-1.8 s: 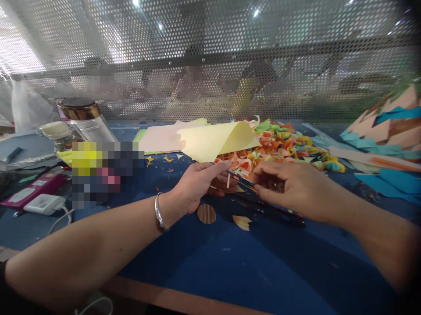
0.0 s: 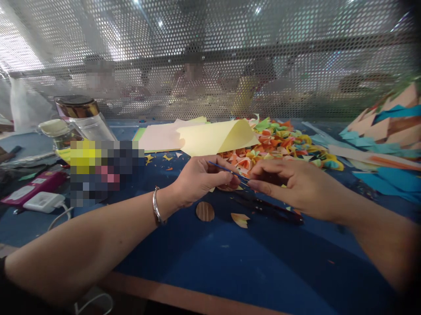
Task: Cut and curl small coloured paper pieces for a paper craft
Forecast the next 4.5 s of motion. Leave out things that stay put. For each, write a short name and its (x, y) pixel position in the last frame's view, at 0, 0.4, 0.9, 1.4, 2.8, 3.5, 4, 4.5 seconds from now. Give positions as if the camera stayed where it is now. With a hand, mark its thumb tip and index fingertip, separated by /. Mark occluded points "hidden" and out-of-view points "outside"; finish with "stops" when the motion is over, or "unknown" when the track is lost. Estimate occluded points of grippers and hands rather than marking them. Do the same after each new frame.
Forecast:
left hand: (240, 177)/(235, 174) (243, 172)/(233, 178) (241, 177)/(239, 175) (240, 184)/(243, 180) (239, 185)/(239, 175) (236, 183)/(230, 166) (230, 175)/(221, 162) (220, 159)/(209, 155)

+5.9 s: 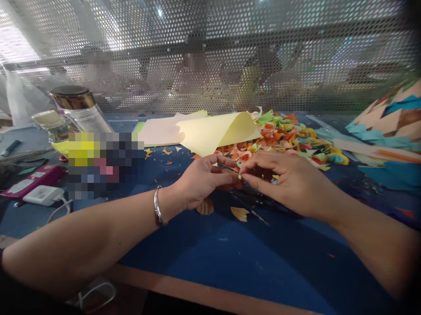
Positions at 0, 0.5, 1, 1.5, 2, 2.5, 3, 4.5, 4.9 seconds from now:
thin blue paintbrush: (249, 208) (249, 208) (250, 200) (250, 193) (251, 186) (295, 141) (283, 142) (297, 149) (295, 160)
thin stick with yellow paper tip: (230, 171) (232, 172) (230, 172) (228, 172) (234, 172) (243, 176) (246, 177) hidden hidden
pale yellow paper petal: (239, 214) (239, 214) (239, 214) (239, 214) (239, 214) (251, 166) hidden hidden hidden
left hand: (243, 177)/(235, 168) (231, 161)/(223, 158) (229, 160)/(223, 157) (225, 156)/(218, 154) (223, 155)/(217, 153) (227, 160)/(223, 157) (226, 161)/(222, 158) (231, 166)/(225, 162) (223, 163)/(220, 157)
right hand: (243, 176)/(244, 182) (235, 188)/(242, 194) (239, 196)/(242, 199) (240, 192)/(237, 191) (250, 180)/(242, 178) (265, 150)/(262, 168) (257, 155)/(264, 172) (264, 157)/(256, 165) (258, 163)/(245, 164)

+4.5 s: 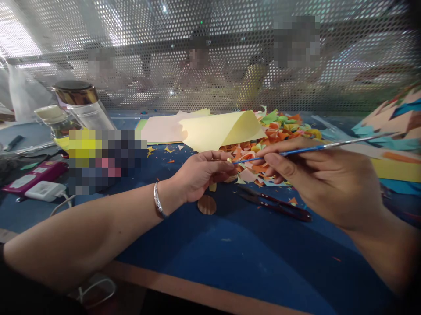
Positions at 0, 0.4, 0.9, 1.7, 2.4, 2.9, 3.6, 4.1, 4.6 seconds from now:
thin blue paintbrush: (306, 150) (304, 161) (305, 159) (306, 150) (303, 136) (290, 142) (277, 145) (272, 154) (274, 154)
thin stick with yellow paper tip: hidden hidden (212, 155) (250, 174) (248, 178) (250, 178) (253, 178) (253, 181) hidden
left hand: (234, 166)/(229, 161) (226, 162)/(223, 156) (225, 156)/(218, 153) (240, 171)/(241, 157) (249, 186)/(248, 169) (251, 178)/(242, 190) (248, 181)/(236, 189) (249, 185)/(238, 193) (248, 185)/(239, 198)
right hand: (270, 157)/(261, 166) (263, 163)/(250, 164) (265, 160)/(249, 161) (263, 158)/(258, 169) (276, 141)/(278, 162) (261, 148)/(271, 175) (254, 156)/(262, 165) (265, 150)/(271, 159) (279, 139)/(283, 151)

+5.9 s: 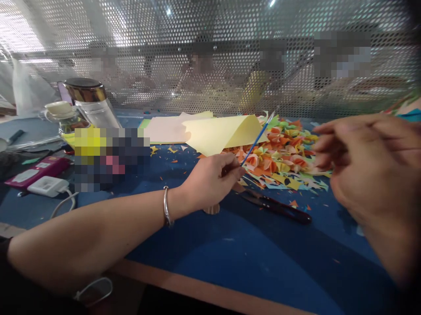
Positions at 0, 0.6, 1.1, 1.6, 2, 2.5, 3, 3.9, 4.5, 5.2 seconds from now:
thin blue paintbrush: (259, 137) (266, 139) (268, 140) (285, 153) (277, 146) (284, 146) hidden hidden hidden (285, 206)
pale yellow paper petal: (242, 195) (242, 195) (242, 195) (242, 195) (242, 195) (242, 195) (242, 195) (236, 205) (242, 187) (252, 174)
left hand: (245, 172)/(236, 180) (246, 168)/(236, 178) (251, 169)/(240, 178) (252, 181)/(239, 188) (252, 177)/(239, 185) (254, 181)/(242, 187) (253, 175)/(236, 187) (242, 200)/(240, 190) (240, 184)/(241, 181) (257, 180)/(255, 171)

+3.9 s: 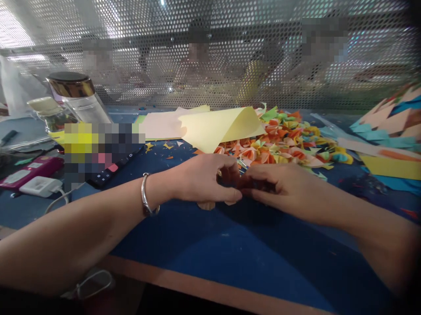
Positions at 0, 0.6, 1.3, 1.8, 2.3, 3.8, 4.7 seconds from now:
pale yellow paper petal: (231, 200) (236, 182) (246, 168) (244, 165) (245, 168) stops
left hand: (237, 196)/(236, 185) (236, 179)/(237, 176) (252, 174)/(250, 165) (246, 169)/(232, 166) (248, 171)/(232, 169) (260, 174)/(237, 167) (247, 175)/(239, 168)
right hand: (244, 193)/(241, 195) (241, 182)/(240, 185) (246, 166)/(257, 177) (241, 171)/(245, 178) (243, 169)/(246, 177) (243, 171)/(248, 176) (244, 173)/(247, 178)

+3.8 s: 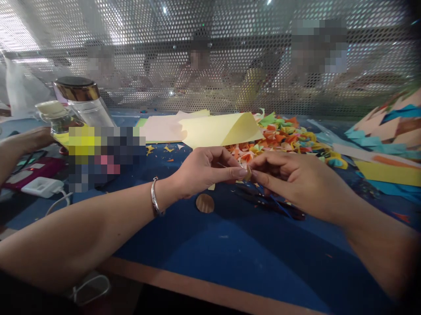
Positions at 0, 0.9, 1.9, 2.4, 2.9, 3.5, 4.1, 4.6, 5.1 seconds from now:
thin stick with yellow paper tip: hidden hidden hidden hidden hidden (232, 168) (245, 179) stops
pale yellow paper petal: (246, 173) (244, 174) (242, 175) (239, 179) (236, 186) (244, 172) stops
left hand: (258, 177)/(236, 171) (246, 178)/(237, 171) (237, 179)/(236, 173) (236, 178)/(234, 172) (233, 183)/(233, 177) (231, 165)/(233, 161) (233, 173)/(241, 171) (231, 171)/(240, 170) (234, 173)/(241, 169)
right hand: (241, 174)/(246, 179) (242, 176)/(246, 181) (244, 174)/(243, 178) (243, 180)/(241, 184) (238, 189)/(234, 185) (243, 176)/(242, 170) (245, 173)/(245, 166) stops

